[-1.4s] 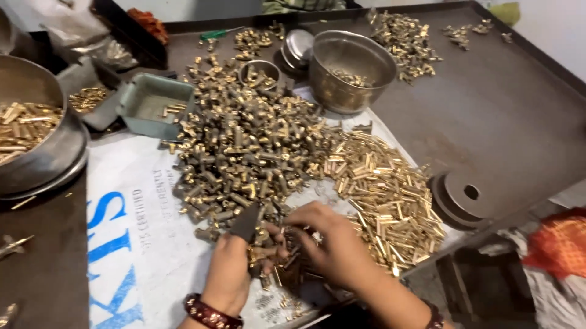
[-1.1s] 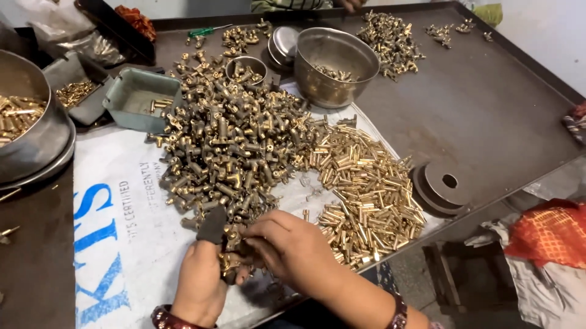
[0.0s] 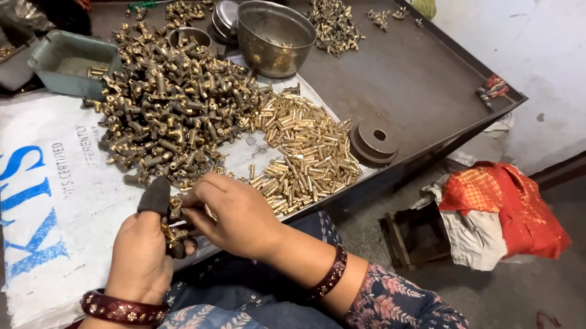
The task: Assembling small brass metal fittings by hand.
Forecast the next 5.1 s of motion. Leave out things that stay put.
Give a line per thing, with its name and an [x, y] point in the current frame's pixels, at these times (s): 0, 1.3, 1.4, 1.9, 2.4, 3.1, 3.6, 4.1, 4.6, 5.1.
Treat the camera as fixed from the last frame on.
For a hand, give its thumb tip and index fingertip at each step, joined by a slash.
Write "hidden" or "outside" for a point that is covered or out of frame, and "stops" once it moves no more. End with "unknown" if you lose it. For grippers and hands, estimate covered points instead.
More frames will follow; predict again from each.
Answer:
handful of brass valve fittings: [175, 228] [207, 189] [200, 193] [189, 186] [200, 183] [197, 186] [201, 185] [207, 189] [212, 197] [197, 206]
left hand: [155, 192]/[179, 203] [204, 178]/[215, 178] [204, 177]/[215, 180] [202, 178]/[210, 177] [214, 185]/[213, 175] [206, 194]/[218, 174] [217, 184]/[218, 177] [219, 192]/[223, 185] [219, 206]/[227, 193] [201, 185]/[216, 184]
right hand: [189, 215]/[190, 204] [253, 139]/[255, 131] [243, 132]/[244, 118] [247, 136]/[248, 128] [250, 185]/[244, 173] [257, 150]/[260, 152] [260, 181]/[259, 167] [234, 169]/[229, 156] [221, 183]/[217, 173] [274, 149]/[271, 139]

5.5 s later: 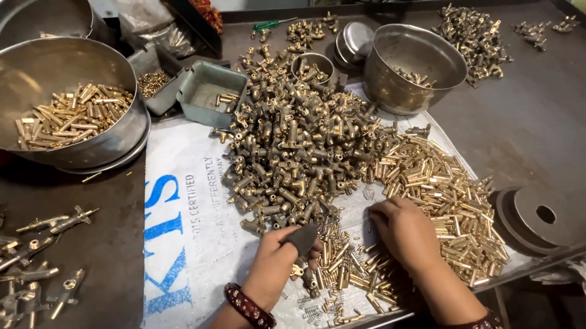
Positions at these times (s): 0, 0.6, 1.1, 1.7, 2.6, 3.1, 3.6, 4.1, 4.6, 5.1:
handful of brass valve fittings: [303, 268] [301, 268] [310, 268] [296, 238] [292, 238] [291, 235] [300, 248] [311, 244] [301, 238] [280, 219]
left hand: [306, 234]/[319, 246] [303, 235]/[317, 239] [315, 243]/[327, 252] [321, 234]/[317, 223] [303, 241]/[308, 217] [306, 241]/[312, 219] [304, 257]/[310, 240] [303, 264]/[305, 238] [317, 243]/[310, 225] [295, 221]/[286, 189]
right hand: [373, 216]/[373, 208] [319, 252]/[324, 240] [331, 204]/[335, 193] [332, 213]/[329, 191] [333, 245]/[325, 227] [329, 240]/[328, 228] [353, 228]/[349, 213] [339, 233]/[333, 226] [336, 229]/[327, 226] [335, 228]/[332, 210]

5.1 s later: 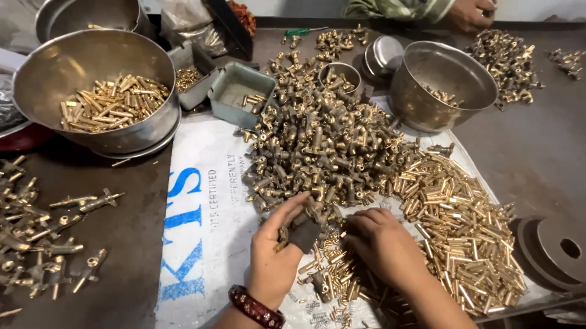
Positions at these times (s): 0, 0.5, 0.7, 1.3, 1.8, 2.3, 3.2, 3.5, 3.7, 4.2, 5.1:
handful of brass valve fittings: [298, 224] [287, 214] [294, 214] [321, 235] [280, 229] [327, 254] [326, 293] [316, 299] [312, 313] [314, 264] [292, 249]
small brass pin: hidden hidden hidden hidden hidden [342, 239] [342, 280] hidden hidden hidden hidden
left hand: [311, 227]/[306, 195] [296, 221]/[288, 183] [301, 227]/[295, 183] [327, 249]/[331, 210] [293, 216]/[296, 205] [337, 266]/[340, 257] [325, 314]/[338, 294] [340, 319]/[341, 301] [322, 291]/[333, 295] [320, 228]/[351, 235] [286, 199]/[307, 222]
right hand: [349, 239]/[348, 221] [317, 256]/[323, 248] [321, 256]/[321, 245] [339, 238]/[339, 216] [330, 266]/[327, 250] [359, 237]/[351, 226] [356, 282]/[346, 268] [342, 301]/[335, 283] [338, 303]/[334, 275] [332, 252]/[330, 224] [390, 241]/[385, 227]

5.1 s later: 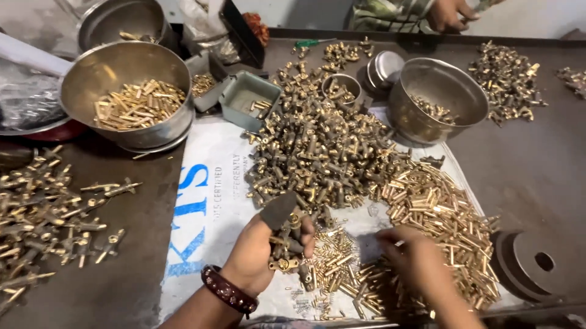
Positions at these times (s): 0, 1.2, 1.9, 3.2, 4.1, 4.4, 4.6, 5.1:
handful of brass valve fittings: [287, 245] [294, 282] hidden hidden hidden hidden hidden hidden
second handful of brass valve fittings: hidden hidden hidden hidden [290, 231] [267, 209] [283, 229] [292, 248]
left hand: [284, 200]/[302, 221] [295, 237]/[315, 257] [168, 211]/[171, 188] [263, 296]/[276, 288] [294, 242]/[299, 222] [273, 226]/[285, 204] [289, 244]/[301, 230] [301, 253]/[307, 253]
right hand: [385, 245]/[382, 231] [330, 266]/[330, 256] [364, 277]/[361, 273] [341, 229]/[342, 217] [318, 245]/[311, 235] [310, 268]/[303, 254] [324, 236]/[318, 219] [309, 250]/[308, 237]

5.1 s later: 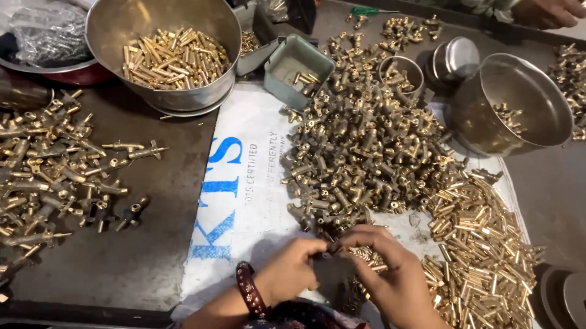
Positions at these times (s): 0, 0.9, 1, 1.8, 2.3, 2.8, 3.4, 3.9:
second handful of brass valve fittings: [325, 253] [314, 257] [314, 258] [339, 240] [339, 247] [345, 237] [354, 254] [330, 224]
left hand: [336, 261]/[340, 260] [312, 224]/[325, 242] [311, 231]/[322, 239] [337, 234]/[354, 219] [343, 244]/[355, 233] [350, 257]/[364, 240] [346, 269]/[362, 255] [335, 242]/[350, 223]
right hand: [345, 261]/[345, 245] [335, 252]/[335, 242] [332, 253]/[334, 244] [413, 178]/[418, 173] [402, 211]/[404, 200] [401, 246]/[392, 227] [370, 253]/[374, 242] [388, 257]/[381, 242]

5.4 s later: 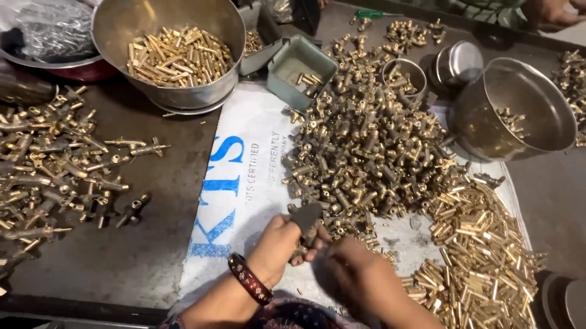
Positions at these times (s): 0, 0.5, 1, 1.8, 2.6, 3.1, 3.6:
second handful of brass valve fittings: [307, 239] [322, 260] [293, 225] [336, 240] [345, 255] [346, 247] [310, 254]
left hand: [310, 215]/[323, 239] [325, 236]/[337, 246] [290, 207]/[306, 214] [352, 247]/[350, 214] [351, 268]/[353, 251] [352, 260]/[354, 245] [313, 260]/[319, 247]
right hand: [333, 272]/[331, 263] [343, 262]/[346, 252] [308, 298]/[300, 286] [379, 225]/[380, 213] [373, 234]/[380, 219] [378, 245]/[379, 232] [386, 253]/[381, 232]

